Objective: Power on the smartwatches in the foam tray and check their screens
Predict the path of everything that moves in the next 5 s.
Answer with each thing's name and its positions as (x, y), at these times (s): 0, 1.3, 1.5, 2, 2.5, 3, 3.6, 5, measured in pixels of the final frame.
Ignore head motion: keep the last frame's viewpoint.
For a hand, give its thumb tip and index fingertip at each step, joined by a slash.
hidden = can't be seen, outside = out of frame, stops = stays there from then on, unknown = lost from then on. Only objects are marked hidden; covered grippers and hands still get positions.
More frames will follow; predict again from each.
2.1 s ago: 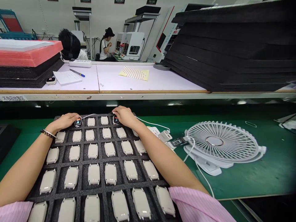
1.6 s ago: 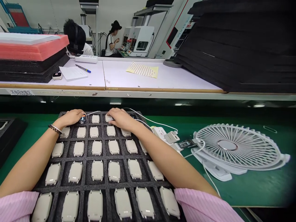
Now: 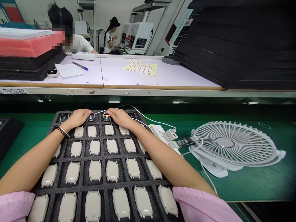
white charging cable: (111, 109) (100, 123) (102, 117) (103, 115) (103, 113) (108, 111) (108, 112) (112, 107)
white charging cable: (143, 124) (158, 133) (155, 132) (171, 129) (156, 129) (165, 147) (170, 157) (169, 128)
beige smartwatch: (140, 130) (140, 130) (140, 130) (140, 130) (141, 129) (140, 124) (144, 136) hidden
left hand: (93, 111)/(92, 117) (54, 125)/(52, 124) (58, 129)/(57, 128) (64, 135)/(64, 134) (60, 125)/(61, 124) (64, 124)/(63, 130) (65, 124)/(64, 129) (81, 132)/(82, 132)
right hand: (107, 112)/(105, 115) (147, 130)/(141, 130) (146, 129)/(140, 129) (141, 132)/(136, 128) (144, 126)/(140, 125) (139, 114)/(137, 115) (141, 141)/(143, 131) (130, 127)/(126, 128)

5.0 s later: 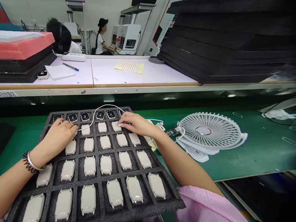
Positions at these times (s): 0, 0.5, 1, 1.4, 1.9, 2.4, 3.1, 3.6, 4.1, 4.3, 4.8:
white charging cable: (155, 121) (153, 121) (148, 120) (148, 121) (148, 121) (150, 122) (148, 121) (134, 127) (143, 122) stops
left hand: (75, 132)/(76, 131) (74, 122)/(74, 128) (75, 124)/(73, 130) (76, 124)/(74, 129) (81, 121)/(78, 123) (87, 133)/(89, 126) (86, 121)/(83, 129) stops
right hand: (121, 123)/(118, 125) (117, 123)/(112, 122) (110, 121)/(111, 127) (110, 122)/(110, 126) (112, 121)/(112, 126) (116, 126)/(111, 123) (115, 119)/(112, 123) (104, 127)/(100, 128) (100, 126)/(97, 125) (100, 121)/(100, 128) (99, 123)/(97, 127)

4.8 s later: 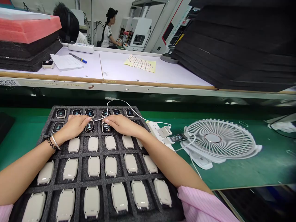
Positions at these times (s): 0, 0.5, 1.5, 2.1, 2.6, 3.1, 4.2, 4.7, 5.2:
white charging cable: (115, 100) (115, 100) (115, 100) (115, 100) (99, 106) (102, 119) hidden hidden (102, 117)
white charging cable: (155, 123) (155, 123) (156, 124) (155, 124) (132, 118) (151, 145) (178, 165) stops
left hand: (92, 118)/(88, 126) (91, 118)/(88, 126) (92, 119)/(88, 126) (93, 119)/(88, 127) (63, 111)/(62, 111) (55, 150)/(55, 144) unknown
right hand: (105, 121)/(102, 126) (111, 126)/(103, 125) (105, 126)/(102, 125) (107, 121)/(103, 125) (131, 121)/(125, 118) (150, 143)/(143, 144) (143, 134)/(136, 137) (141, 134)/(139, 140) (141, 135)/(139, 141)

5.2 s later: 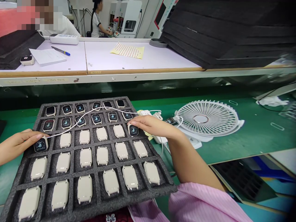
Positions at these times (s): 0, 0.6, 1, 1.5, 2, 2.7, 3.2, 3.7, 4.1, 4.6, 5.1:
white charging cable: (91, 111) (91, 112) (98, 108) (100, 102) (96, 103) (94, 104) (102, 101) (106, 95) (105, 97) (105, 97) (102, 98)
white charging cable: (163, 147) (159, 147) (160, 146) (141, 122) (125, 134) (149, 145) (152, 143) (156, 112) (154, 112) (152, 112) (133, 124)
beige smartwatch: (85, 137) (85, 137) (85, 137) (85, 137) (85, 137) (85, 137) (85, 136) (84, 130) (84, 137) stops
left hand: (43, 138)/(47, 137) (45, 137)/(48, 138) (60, 141)/(59, 141) (69, 139)/(69, 132) (67, 131)/(67, 140) (68, 132)/(64, 141) (86, 140)/(86, 140) (87, 130)/(86, 130) (86, 130)/(87, 136) (85, 130)/(87, 136) (85, 130)/(84, 140)
right hand: (129, 123)/(129, 129) (127, 125)/(129, 131) (128, 124)/(129, 131) (129, 121)/(125, 123) (119, 135)/(116, 131) (113, 128)/(111, 131) (115, 127)/(112, 131) (115, 126)/(112, 130) (115, 126)/(112, 131) (114, 124)/(111, 126) (102, 139)/(98, 134)

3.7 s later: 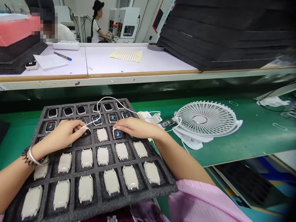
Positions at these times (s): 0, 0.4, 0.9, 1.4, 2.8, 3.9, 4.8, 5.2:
white charging cable: (106, 97) (105, 99) (105, 99) (103, 100) (90, 131) (94, 126) (97, 121) (98, 115)
white charging cable: (155, 113) (153, 113) (151, 113) (132, 125) (137, 127) (149, 155) (168, 168) (172, 167)
beige smartwatch: (86, 131) (86, 138) (87, 138) (86, 138) stops
beige smartwatch: (41, 171) (41, 171) (41, 171) (41, 171) (41, 170) (37, 170) (38, 166) (39, 165)
left hand: (88, 131)/(87, 131) (87, 130)/(88, 137) (87, 130)/(89, 137) (87, 130)/(85, 140) (45, 173)/(48, 167) (36, 162)/(44, 158) (67, 169)/(71, 164) (61, 157)/(66, 154)
right hand: (116, 127)/(112, 131) (115, 127)/(113, 132) (114, 125)/(111, 127) (103, 140)/(99, 135) (96, 133)/(98, 139) (144, 157)/(136, 150) (140, 140)/(134, 142) (142, 139)/(135, 143)

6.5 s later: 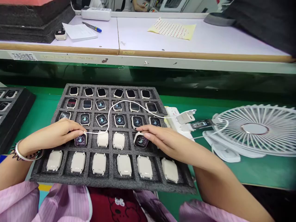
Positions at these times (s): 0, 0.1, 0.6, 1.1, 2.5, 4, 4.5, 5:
black foam tray: (111, 132) (111, 132) (111, 132) (111, 132) (111, 132) (111, 132) (110, 135) (111, 122)
white charging cable: (118, 102) (119, 102) (122, 99) (122, 98) (125, 95) hidden (114, 116) (114, 116)
white charging cable: (198, 138) (200, 137) (206, 137) (204, 138) (174, 152) (202, 155) (201, 142) (201, 142)
left hand: (85, 133)/(87, 135) (86, 128)/(86, 130) (102, 144)/(103, 138) (106, 139)/(107, 131) (103, 125)/(105, 128) unknown
right hand: (145, 134)/(136, 132) (144, 135)/(134, 134) (144, 133)/(134, 136) (143, 130)/(133, 131) (118, 142)/(117, 141) (187, 125)/(178, 116) (191, 153)/(160, 143) (174, 133)/(162, 133)

